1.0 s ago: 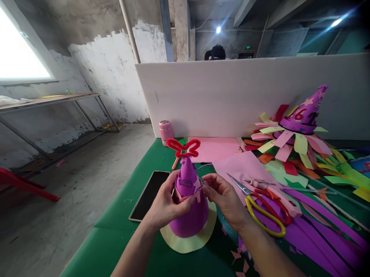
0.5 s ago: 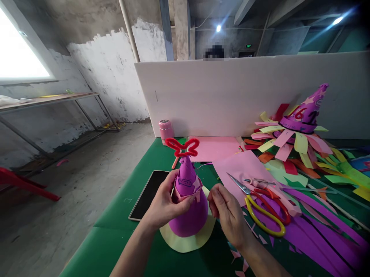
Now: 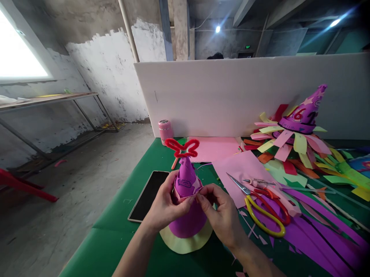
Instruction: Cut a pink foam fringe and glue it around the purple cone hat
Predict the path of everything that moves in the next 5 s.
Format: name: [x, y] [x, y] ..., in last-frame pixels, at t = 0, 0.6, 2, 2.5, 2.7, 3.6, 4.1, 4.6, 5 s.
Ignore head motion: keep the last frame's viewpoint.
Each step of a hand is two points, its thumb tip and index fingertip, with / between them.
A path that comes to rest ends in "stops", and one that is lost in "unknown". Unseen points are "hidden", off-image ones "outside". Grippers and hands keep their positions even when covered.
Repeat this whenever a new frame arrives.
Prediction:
purple cone hat with yellow brim and red bow: [187, 207] [186, 207] [185, 207] [185, 207] [186, 208] [188, 202] [200, 202] [197, 203] [196, 205]
pink foam fringe strip: [190, 196] [188, 197] [188, 197] [187, 197] [188, 197] [190, 194] [201, 194] [198, 197] [197, 199]
pink hot glue gun: [273, 191] [273, 191] [273, 191] [273, 191] [273, 191] [273, 191] [277, 190] [272, 186] [257, 198]
left hand: [197, 196]/[191, 178] [194, 196]/[189, 180] [194, 197]/[190, 180] [195, 199]/[190, 181] [195, 201]/[189, 176] [195, 195]/[188, 178] [207, 198]/[198, 172] [204, 202]/[196, 174] [202, 205]/[195, 174]
right hand: [199, 195]/[199, 200] [198, 193]/[198, 201] [198, 194]/[197, 197] [202, 194]/[200, 194] [201, 195]/[203, 192] [295, 209]/[296, 225] [275, 197]/[278, 196] [278, 199]/[267, 193] [261, 225]/[250, 201]

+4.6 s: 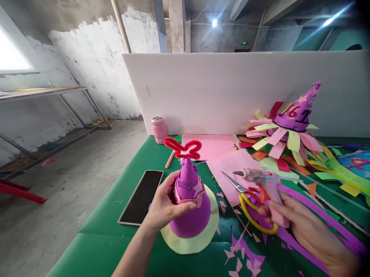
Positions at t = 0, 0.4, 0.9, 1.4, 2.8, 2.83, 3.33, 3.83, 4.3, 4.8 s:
pink hot glue gun: [266, 186] [252, 200] [245, 200] [245, 199] [242, 201] [242, 201] [243, 200] [244, 199] [245, 198] [271, 192]
right hand: [272, 198]/[261, 192] [255, 227]/[244, 201] [250, 227]/[241, 203] [250, 225]/[243, 204] [248, 220]/[240, 204] [248, 220]/[240, 203] [247, 219]/[240, 204] [248, 220]/[242, 200] [249, 218]/[242, 199] unknown

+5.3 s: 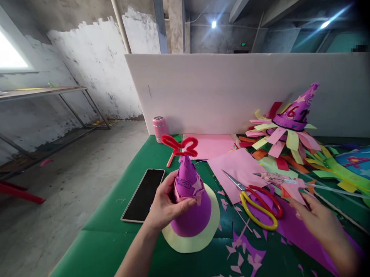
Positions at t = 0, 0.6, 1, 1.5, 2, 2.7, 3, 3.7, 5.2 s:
pink foam fringe strip: [191, 198] [191, 197] [189, 196] [189, 197] [187, 197] [186, 196] [185, 199] [186, 196] [185, 189]
pink hot glue gun: [287, 185] [290, 196] stops
left hand: [196, 201]/[188, 175] [196, 197]/[187, 171] [195, 198]/[186, 170] [196, 200]/[187, 173] [194, 195]/[187, 174] [194, 196]/[187, 174] [193, 198]/[186, 172] [198, 197]/[183, 171] [192, 188]/[179, 169]
right hand: [288, 196]/[289, 196] [204, 200]/[204, 202] [200, 196]/[200, 201] [199, 193]/[199, 200] [199, 194]/[203, 189] [195, 191]/[200, 190] [199, 190]/[200, 190] [185, 200]/[197, 171] [193, 203]/[202, 171]

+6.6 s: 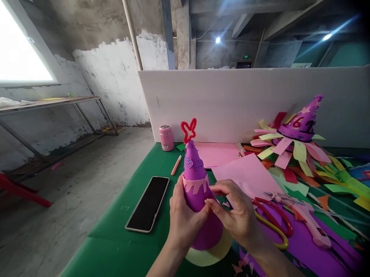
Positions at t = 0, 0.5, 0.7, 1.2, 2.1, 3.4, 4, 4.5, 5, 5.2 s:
pink foam fringe strip: [195, 185] [196, 187] [195, 187] [196, 189] [197, 191] [197, 196] [196, 197] [196, 194] [194, 189] [193, 186]
left hand: [209, 197]/[187, 175] [208, 202]/[189, 176] [208, 202]/[189, 177] [208, 203]/[186, 177] [209, 204]/[189, 176] [203, 197]/[193, 182] [202, 198]/[191, 182] [203, 200]/[194, 179] [201, 198]/[195, 180] [200, 197]/[194, 181]
right hand: [210, 198]/[211, 191] [208, 193]/[204, 193] [209, 191]/[206, 193] [215, 186]/[214, 192] [212, 191]/[210, 195] [211, 195]/[208, 201] [208, 196]/[206, 201] [216, 203]/[213, 201] [207, 198]/[203, 192] [205, 195]/[201, 190]

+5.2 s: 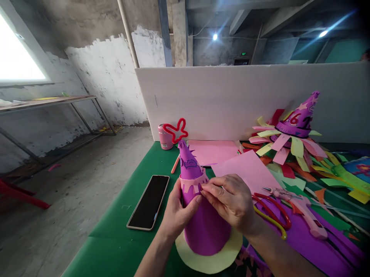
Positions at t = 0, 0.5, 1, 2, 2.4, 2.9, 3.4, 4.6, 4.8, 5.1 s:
purple cone hat with yellow brim and red bow: [198, 206] [197, 208] [198, 207] [212, 206] stops
pink foam fringe strip: [194, 183] [193, 182] [195, 182] [208, 184] [208, 184] [207, 183] [208, 182] [207, 189] [206, 188] [207, 184]
left hand: [201, 193]/[195, 178] [200, 193]/[194, 177] [201, 192]/[193, 177] [212, 186]/[211, 176] [217, 187]/[209, 178] [213, 186]/[207, 177] [213, 186]/[209, 176] [217, 204]/[206, 178] [213, 201]/[205, 178] [216, 198]/[205, 179]
right hand: [206, 192]/[201, 187] [209, 188]/[203, 186] [207, 190]/[204, 188] [222, 184]/[221, 190] [222, 186]/[220, 191] [228, 183]/[221, 183] [218, 193]/[215, 188] [222, 197]/[221, 188] [222, 197]/[220, 193] [219, 193]/[217, 190]

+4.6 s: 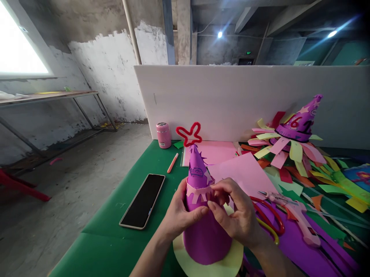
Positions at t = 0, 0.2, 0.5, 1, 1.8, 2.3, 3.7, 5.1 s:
purple cone hat with yellow brim and red bow: [202, 212] [200, 211] [201, 210] [201, 211] [207, 207] stops
pink foam fringe strip: [199, 192] [198, 191] [199, 187] [199, 184] [204, 182] [202, 181] stops
left hand: [208, 208]/[199, 180] [204, 205]/[198, 180] [207, 202]/[199, 182] [207, 199]/[200, 181] [212, 196]/[207, 181] [207, 194]/[202, 180] stops
right hand: [213, 201]/[213, 192] [213, 201]/[211, 198] [211, 197]/[209, 194] [213, 191]/[211, 193] [220, 184]/[218, 191] [221, 183]/[218, 186] [214, 191]/[212, 191] [216, 188]/[212, 191]

